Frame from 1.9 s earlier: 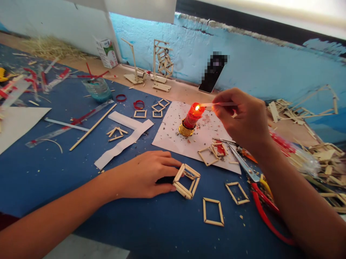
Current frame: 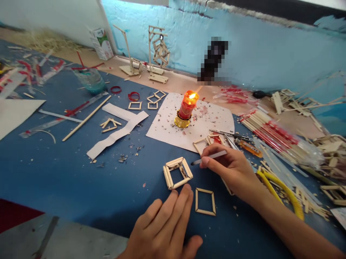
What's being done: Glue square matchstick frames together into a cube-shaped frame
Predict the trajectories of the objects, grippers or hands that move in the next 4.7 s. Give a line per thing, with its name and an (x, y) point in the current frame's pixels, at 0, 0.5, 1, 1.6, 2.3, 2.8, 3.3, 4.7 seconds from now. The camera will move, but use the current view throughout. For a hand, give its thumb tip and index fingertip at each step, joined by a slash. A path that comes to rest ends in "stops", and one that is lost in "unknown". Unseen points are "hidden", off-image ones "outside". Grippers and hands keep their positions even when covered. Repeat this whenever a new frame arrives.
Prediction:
wooden stick cube frame: (177, 173) (178, 175) (180, 178) (180, 179) (181, 179) (177, 176) (177, 174) (161, 95)
translucent hot glue stick: (209, 158) (207, 161) (204, 167) (203, 168) (201, 166) (201, 169) (205, 175) (208, 84)
left hand: (201, 233)/(192, 196) (201, 233)/(190, 194) (188, 219)/(192, 202) (186, 223)/(191, 205) (187, 221)/(191, 200) (199, 237)/(192, 196) (200, 241)/(192, 201) (168, 103)/(167, 85)
right hand: (199, 158)/(202, 160) (197, 163)/(198, 165) (193, 170)/(189, 171) (194, 170)/(191, 174) (193, 166)/(194, 175) (193, 171)/(190, 175) (202, 177)/(194, 184) (213, 83)/(211, 86)

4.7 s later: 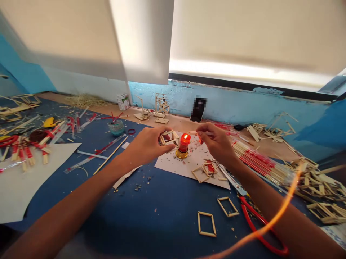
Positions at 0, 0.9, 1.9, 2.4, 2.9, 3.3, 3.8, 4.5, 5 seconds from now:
wooden stick cube frame: (169, 139) (192, 166) (193, 175) (199, 173) (204, 136) (211, 161) (192, 196) (174, 196) (174, 193)
translucent hot glue stick: (196, 133) (241, 185) (225, 175) (226, 170) (224, 137) (233, 155) (211, 181) (212, 174) (225, 149)
left hand: (174, 146)/(173, 134) (199, 162)/(197, 150) (189, 184)/(185, 163) (180, 180)/(180, 161) (173, 136)/(170, 140) (162, 151)/(160, 154) (182, 214)/(189, 179) (174, 216)/(172, 185) (170, 203)/(179, 188)
right hand: (198, 133)/(197, 134) (211, 182)/(219, 169) (200, 184)/(210, 171) (204, 178)/(212, 164) (211, 139)/(216, 133) (217, 163)/(219, 153) (196, 190)/(197, 184) (204, 176)/(198, 171) (213, 149)/(212, 150)

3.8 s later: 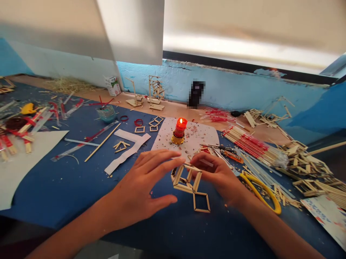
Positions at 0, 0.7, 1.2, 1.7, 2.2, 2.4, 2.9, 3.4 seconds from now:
wooden stick cube frame: (187, 178) (168, 179) (169, 176) (172, 170) (170, 169) (170, 172) (170, 175) (170, 176)
translucent hot glue stick: (205, 163) (207, 157) (221, 130) (203, 116) (203, 117) (201, 117) (195, 120) (195, 119)
left hand: (176, 195)/(184, 161) (169, 197)/(166, 169) (165, 186)/(173, 171) (170, 182)/(162, 159) (164, 178)/(164, 162) (162, 181)/(167, 164) (159, 183)/(169, 165) (156, 186)/(168, 169)
right hand: (190, 172)/(192, 166) (199, 159)/(192, 155) (209, 131)/(208, 132) (199, 117)/(199, 118) (199, 118)/(199, 118) (197, 118)/(197, 118) (191, 121)/(191, 119) (191, 121)/(190, 119)

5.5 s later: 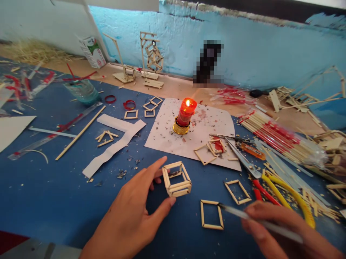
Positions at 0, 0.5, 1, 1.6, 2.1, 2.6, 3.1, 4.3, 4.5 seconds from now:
wooden stick cube frame: (177, 179) (184, 202) (185, 203) (184, 199) (184, 200) (185, 200) (185, 199) (177, 189) (164, 150)
translucent hot glue stick: hidden hidden (207, 232) (195, 217) (188, 206) (188, 207) (188, 206) (240, 184) (256, 177)
left hand: (168, 194)/(168, 161) (164, 202)/(182, 186) (164, 203)/(185, 189) (168, 202)/(181, 182) (166, 202)/(182, 187) (167, 202)/(183, 186) (166, 203)/(183, 184) (154, 201)/(164, 167) (153, 168)/(153, 129)

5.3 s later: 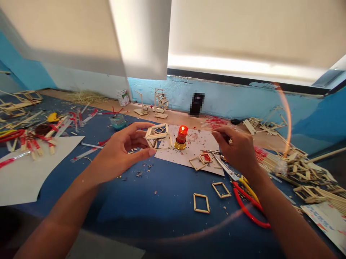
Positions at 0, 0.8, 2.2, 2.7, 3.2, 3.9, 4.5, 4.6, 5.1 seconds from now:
wooden stick cube frame: (158, 137) (204, 165) (188, 112) (195, 121) (208, 140) (189, 120) (207, 126) (212, 136) (201, 202)
translucent hot glue stick: hidden hidden (258, 178) outside (259, 123) (205, 112) (231, 118) (238, 126) (238, 190)
left hand: (157, 149)/(155, 128) (200, 193)/(192, 147) (178, 118)/(191, 115) unknown

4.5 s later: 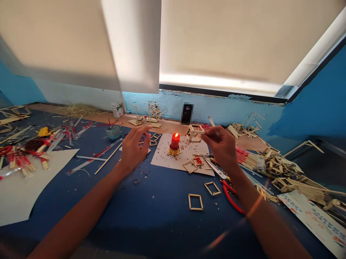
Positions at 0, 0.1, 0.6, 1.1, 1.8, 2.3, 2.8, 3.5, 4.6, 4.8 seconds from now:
wooden stick cube frame: (196, 133) (200, 141) (193, 194) (187, 194) (194, 203) (186, 210) (168, 184) (160, 171) stops
translucent hot glue stick: (213, 125) (218, 132) (220, 181) (223, 179) (214, 185) (211, 189) (208, 168) (186, 133) stops
left hand: (150, 135)/(152, 128) (157, 140)/(156, 131) (187, 202)/(184, 176) (186, 202)/(179, 175) (192, 223)/(182, 184) (181, 212)/(179, 190) (165, 188)/(164, 172) (159, 178)/(157, 164) stops
right hand: (201, 135)/(207, 135) (205, 145)/(212, 144) (209, 207)/(214, 208) (203, 220)/(212, 196) (204, 222)/(210, 199) (198, 227)/(205, 202) (222, 170)/(213, 164) (188, 132)/(188, 133) (186, 135)/(186, 134) (186, 135)/(186, 134)

